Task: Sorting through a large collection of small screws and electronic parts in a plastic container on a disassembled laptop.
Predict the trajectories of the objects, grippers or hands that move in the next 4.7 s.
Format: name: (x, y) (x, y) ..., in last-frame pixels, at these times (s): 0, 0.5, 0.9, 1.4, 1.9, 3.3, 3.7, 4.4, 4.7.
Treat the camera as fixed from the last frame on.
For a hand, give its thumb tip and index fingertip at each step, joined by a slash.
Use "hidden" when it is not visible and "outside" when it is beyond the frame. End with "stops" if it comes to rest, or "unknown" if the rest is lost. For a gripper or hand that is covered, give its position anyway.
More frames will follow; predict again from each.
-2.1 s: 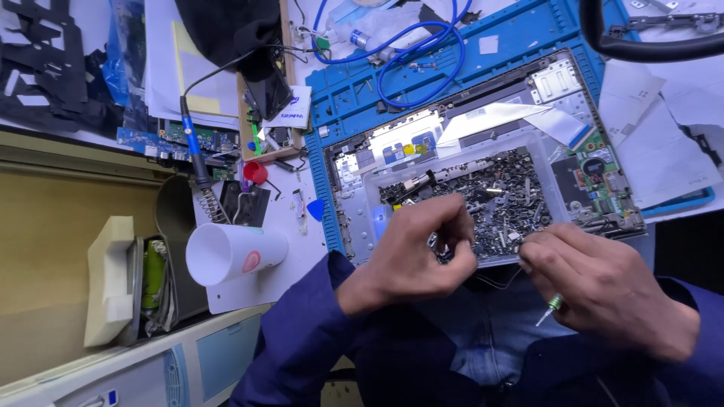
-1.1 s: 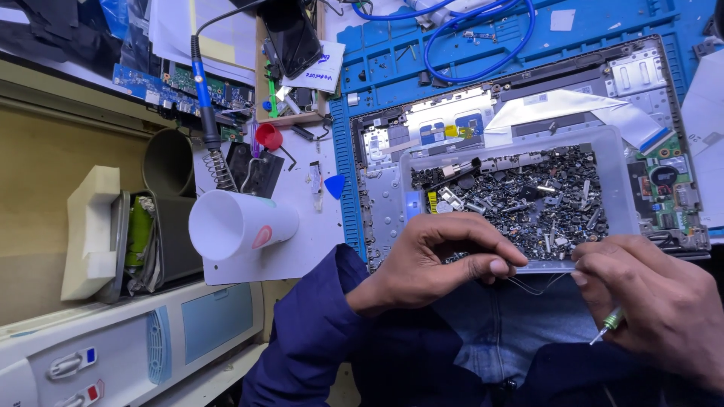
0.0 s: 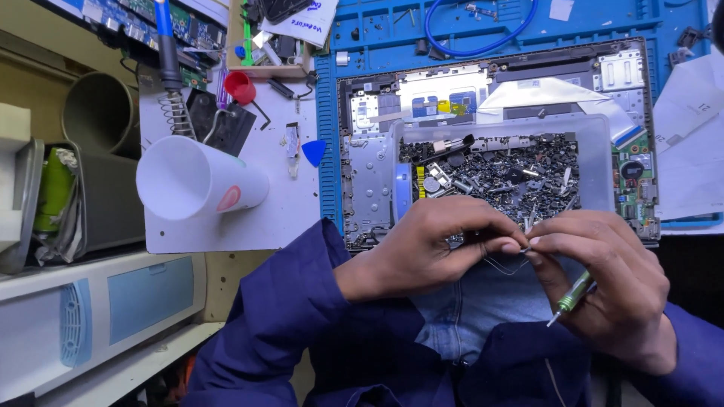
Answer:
green precision screwdriver: (575, 293) (564, 302) (556, 300) outside (679, 273) (718, 260) (712, 243) (687, 235) (685, 235)
left hand: (514, 252)/(523, 243) (517, 245)/(522, 235) (520, 249)/(520, 244) (525, 245)/(523, 241) (536, 239)/(533, 241) (529, 237)/(524, 238) (523, 241)/(519, 237) stops
right hand: (529, 252)/(538, 243) (529, 260)/(535, 249) (529, 257)/(532, 246) (713, 263)/outside (655, 243)/(660, 228) (688, 244)/(705, 221) outside (722, 240)/(700, 227) (700, 242)/(693, 217)

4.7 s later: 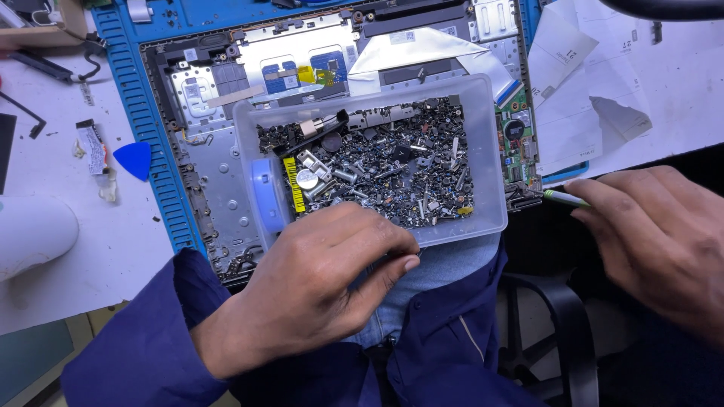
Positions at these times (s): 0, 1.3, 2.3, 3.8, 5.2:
green precision screwdriver: (568, 199) (573, 197) (564, 187) (565, 167) (564, 193)
left hand: (412, 260)/(410, 254) (412, 262)/(410, 254) (417, 261)/(416, 255) outside (297, 56)/(302, 58)
right hand: (581, 204)/(573, 180) (560, 218)/(582, 180) (566, 186)/(600, 204) (538, 204)/(515, 132) (499, 165)/(527, 158)

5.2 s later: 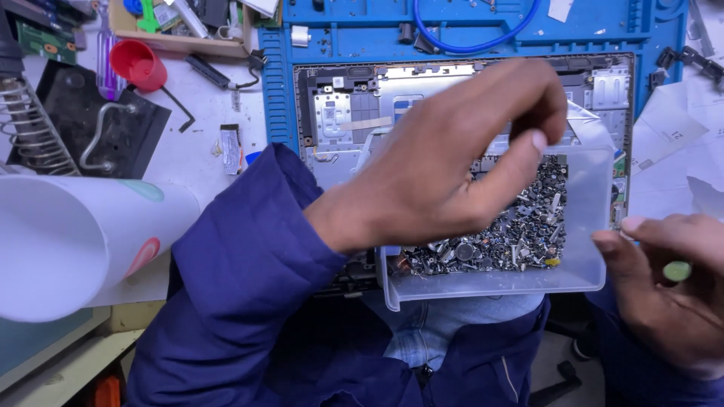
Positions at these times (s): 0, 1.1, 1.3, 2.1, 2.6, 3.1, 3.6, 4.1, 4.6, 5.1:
green precision screwdriver: (677, 271) (692, 200) (638, 188) (618, 191) stops
left hand: (534, 142)/(542, 146) (492, 186)/(492, 222) (496, 210)/(494, 220) (483, 206)/(484, 222) (495, 260)/(488, 235) (462, 229)/(481, 227) (471, 233)/(479, 229) (481, 218)/(487, 228) (474, 226)/(506, 216) (480, 226)/(496, 225)
right hand: (606, 232)/(638, 232) (676, 144)/(696, 149) (627, 147)/(625, 144) (601, 154)/(595, 149) (594, 159)/(587, 153) (597, 161)/(587, 155) (595, 156)/(589, 153) (598, 154)/(590, 151) (600, 155)/(589, 151) (606, 153)/(592, 152)

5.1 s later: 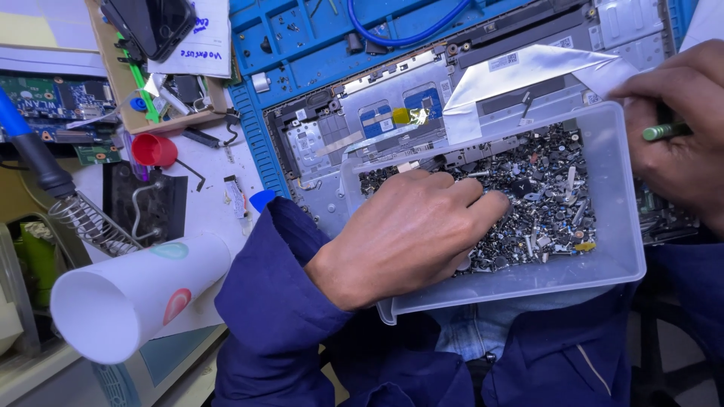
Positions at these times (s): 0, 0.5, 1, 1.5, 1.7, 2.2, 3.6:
green precision screwdriver: (663, 132) (658, 134) (655, 136) (655, 135) (656, 133) (654, 135) (629, 137)
left hand: (461, 220)/(474, 217) (503, 263)/(461, 256) (492, 253)/(492, 239) (492, 248)/(509, 228) (485, 239)/(498, 230) (488, 241)/(506, 228) (503, 228)/(502, 247)
right hand: (641, 86)/(621, 90) (637, 90)/(619, 91) (631, 93)/(616, 92) (631, 90)/(617, 89) (633, 87)/(617, 91) (633, 87)/(613, 91) (626, 100)/(605, 101)

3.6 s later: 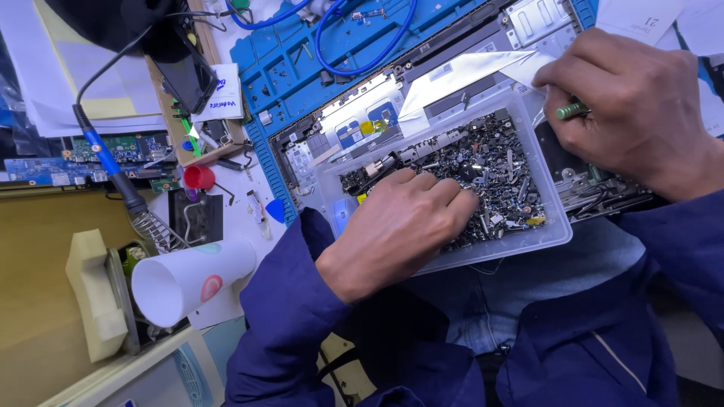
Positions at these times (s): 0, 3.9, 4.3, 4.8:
green precision screwdriver: (570, 111) hidden (364, 391) (335, 386)
left hand: (449, 205)/(445, 220) (298, 304)/(300, 284) (320, 391)/(329, 367) (304, 376)/(316, 359)
right hand: (558, 78)/(541, 82) (608, 161)/(584, 141) (341, 375)/(336, 380) (317, 379)/(303, 377)

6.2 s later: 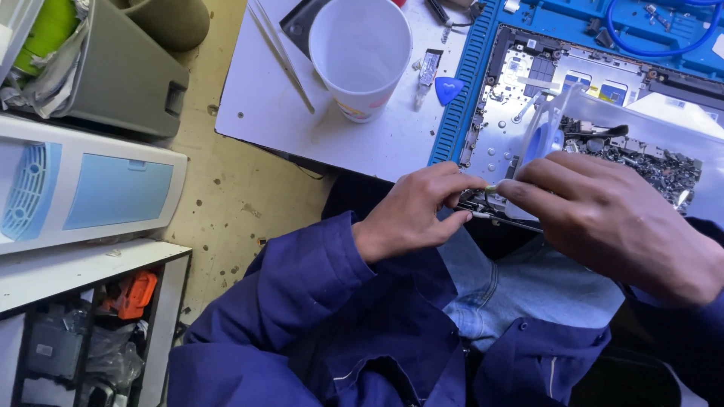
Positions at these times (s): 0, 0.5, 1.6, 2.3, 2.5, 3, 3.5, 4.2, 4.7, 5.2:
green precision screwdriver: (494, 189) (494, 193) (479, 187) (483, 189) hidden hidden hidden (508, 194) (562, 288) (534, 313)
left hand: (467, 216)/(488, 184) (462, 212)/(480, 176) (466, 218)/(472, 186) (467, 218)/(471, 187) (466, 217)/(469, 185) (466, 217)/(470, 186) (465, 217)/(469, 188) (445, 184)/(468, 176) (455, 161)/(469, 132) (591, 313)/(596, 285)
right hand: (544, 199)/(505, 185) (521, 204)/(509, 192) (530, 198)/(503, 185) (493, 201)/(544, 208) (518, 194)/(506, 195) (515, 195)/(505, 191) (514, 191)/(504, 192) (509, 210)/(539, 214) (566, 299)/(571, 289) (544, 327)/(544, 325)

